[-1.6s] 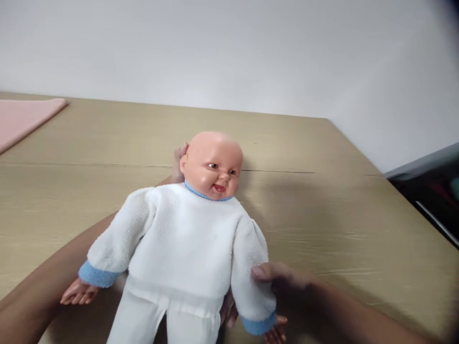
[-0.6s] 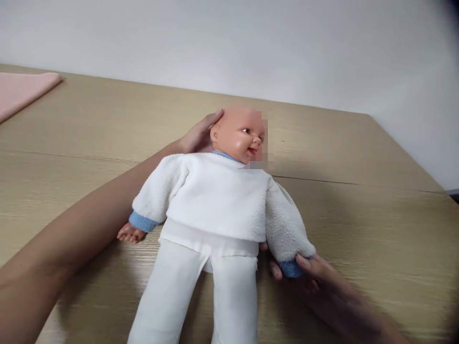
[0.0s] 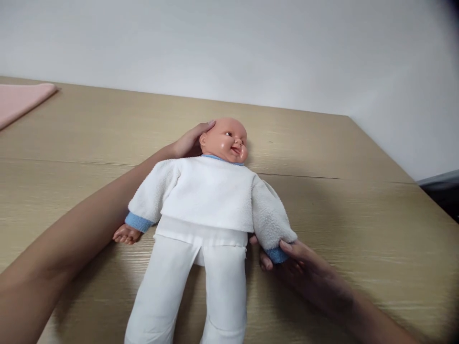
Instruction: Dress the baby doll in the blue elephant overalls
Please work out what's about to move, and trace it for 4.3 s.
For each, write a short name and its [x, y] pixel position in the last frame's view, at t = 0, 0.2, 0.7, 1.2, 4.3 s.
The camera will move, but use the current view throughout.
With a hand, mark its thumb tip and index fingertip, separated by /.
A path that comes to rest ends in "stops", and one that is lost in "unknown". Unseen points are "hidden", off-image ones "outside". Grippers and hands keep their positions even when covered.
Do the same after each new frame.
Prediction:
left hand: [214, 119]/[229, 138] [213, 118]/[227, 140] [170, 135]/[170, 131] [159, 146]/[161, 143] unknown
right hand: [280, 241]/[256, 243] [280, 243]/[257, 242] [284, 246]/[291, 257] [284, 257]/[298, 250] unknown

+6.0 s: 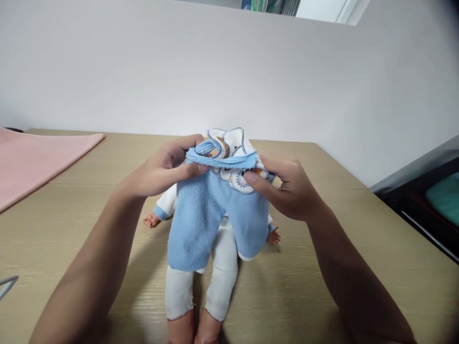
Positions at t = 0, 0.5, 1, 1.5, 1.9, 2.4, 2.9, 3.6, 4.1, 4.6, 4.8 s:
blue elephant overalls: [219, 196] [225, 213] [229, 208] [222, 205] [222, 210] [222, 213] [219, 214] [222, 200] [227, 186] [221, 232] [216, 308]
left hand: [212, 170]/[214, 166] [232, 196]/[227, 182] [217, 192]/[219, 182] [216, 181]/[216, 166] [223, 186]/[223, 175] [216, 210]/[217, 202] [222, 207]/[223, 196] [207, 189]/[201, 198] unknown
right hand: [242, 178]/[244, 181] [259, 158]/[252, 176] [298, 133]/[299, 150] [235, 200]/[236, 144] [250, 230]/[225, 184] [248, 193]/[247, 152] unknown

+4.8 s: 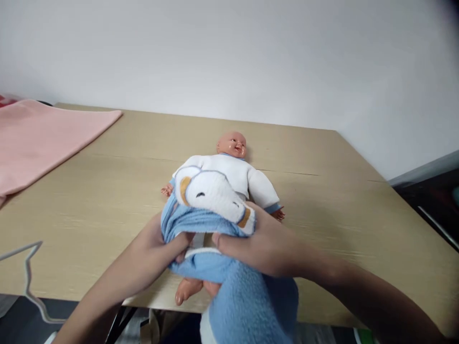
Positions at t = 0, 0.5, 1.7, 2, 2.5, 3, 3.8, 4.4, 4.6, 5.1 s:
baby doll in white outfit: [229, 170] [229, 170] [218, 184] [218, 186] [218, 188] [220, 189] [225, 186] stops
blue elephant overalls: [226, 253] [203, 306] [218, 298] [215, 285] [219, 271] [220, 265] [220, 260] [231, 257] [237, 263] [250, 276]
left hand: [197, 231]/[182, 239] [174, 266]/[176, 245] [208, 292]/[204, 231] [202, 280]/[198, 254] [196, 260]/[193, 264] [192, 276]/[186, 262] [185, 222]/[186, 232] [197, 227]/[201, 212] [242, 253]/[236, 227] [242, 252]/[248, 251]
right hand: [212, 237]/[194, 227] [194, 282]/[188, 267] [216, 298]/[214, 229] [216, 285]/[212, 252] [219, 263]/[221, 257] [226, 262]/[230, 256] [228, 234]/[231, 241] [245, 225]/[241, 228] [240, 238]/[240, 237] [277, 290]/[248, 254]

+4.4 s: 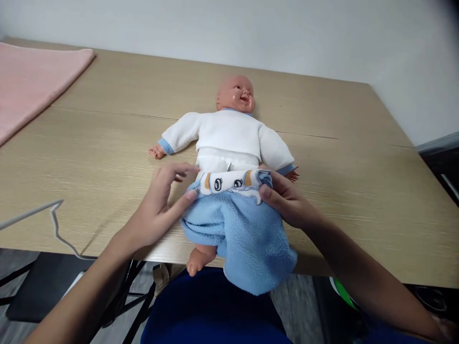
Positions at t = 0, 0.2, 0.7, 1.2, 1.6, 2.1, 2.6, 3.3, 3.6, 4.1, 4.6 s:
blue elephant overalls: [237, 222] [245, 228] [260, 242] [260, 227] [258, 238] [257, 222] [254, 209] [258, 246] [264, 243] [248, 223] [239, 214]
left hand: [198, 191]/[202, 175] [251, 218]/[244, 191] [251, 217]/[257, 216] [250, 226]/[252, 219] [262, 219]/[265, 227] [252, 239]/[251, 230] [259, 218]/[262, 210] [247, 223]/[262, 214] [253, 231]/[270, 201] [247, 213]/[278, 183] [244, 209]/[278, 191]
right hand: [257, 189]/[250, 193] [249, 203]/[248, 201] [293, 258]/[258, 220] [288, 213]/[268, 199] [282, 282]/[252, 241] [269, 212]/[253, 197] [272, 244]/[251, 199] [268, 247]/[261, 217] [282, 252]/[275, 234] [266, 230]/[263, 208] [259, 226]/[262, 210]

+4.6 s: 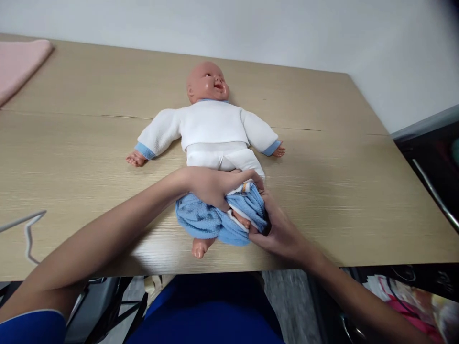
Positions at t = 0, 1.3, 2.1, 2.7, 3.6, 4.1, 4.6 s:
baby doll in white outfit: [215, 140] [209, 138] [209, 138] [209, 138] [206, 120] [213, 117] [216, 120]
blue elephant overalls: [226, 216] [232, 199] [211, 194] [213, 172] [213, 168] [220, 165] [223, 169]
left hand: [230, 210]/[262, 189] [246, 203]/[246, 184] [176, 185]/[181, 175] [188, 136]/[180, 142] [183, 153]/[190, 151] [188, 146]/[188, 147] [180, 147]/[187, 146]
right hand: [247, 225]/[249, 209] [265, 193]/[254, 184] [237, 162]/[241, 162] [239, 134]/[244, 136] [245, 159]/[242, 153] [246, 143]/[239, 152] [259, 137]/[250, 141]

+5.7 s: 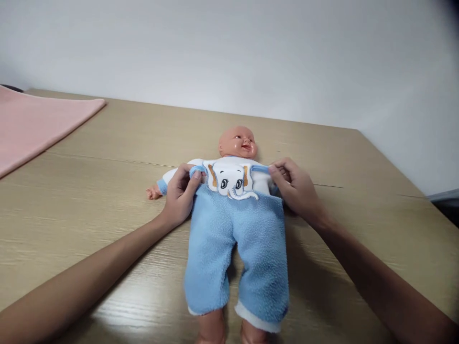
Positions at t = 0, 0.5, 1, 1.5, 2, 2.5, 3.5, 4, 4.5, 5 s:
baby doll in white outfit: [235, 176] [235, 176] [229, 182] [229, 184] [231, 186] [233, 186] [233, 189] [236, 194] stops
blue elephant overalls: [237, 229] [233, 230] [229, 229] [229, 235] hidden hidden [232, 229] [236, 234] [240, 235] [241, 237]
left hand: [203, 173]/[199, 180] [195, 180]/[197, 175] [197, 187]/[200, 182] [200, 203]/[202, 200] unknown
right hand: [268, 168]/[271, 174] [199, 171]/[180, 167] [189, 173]/[185, 172] [210, 165]/[193, 156] [209, 181]/[200, 172] [208, 185]/[206, 177] [203, 168]/[207, 177] [207, 164]/[214, 174] [203, 170]/[212, 178] [214, 164]/[217, 166]

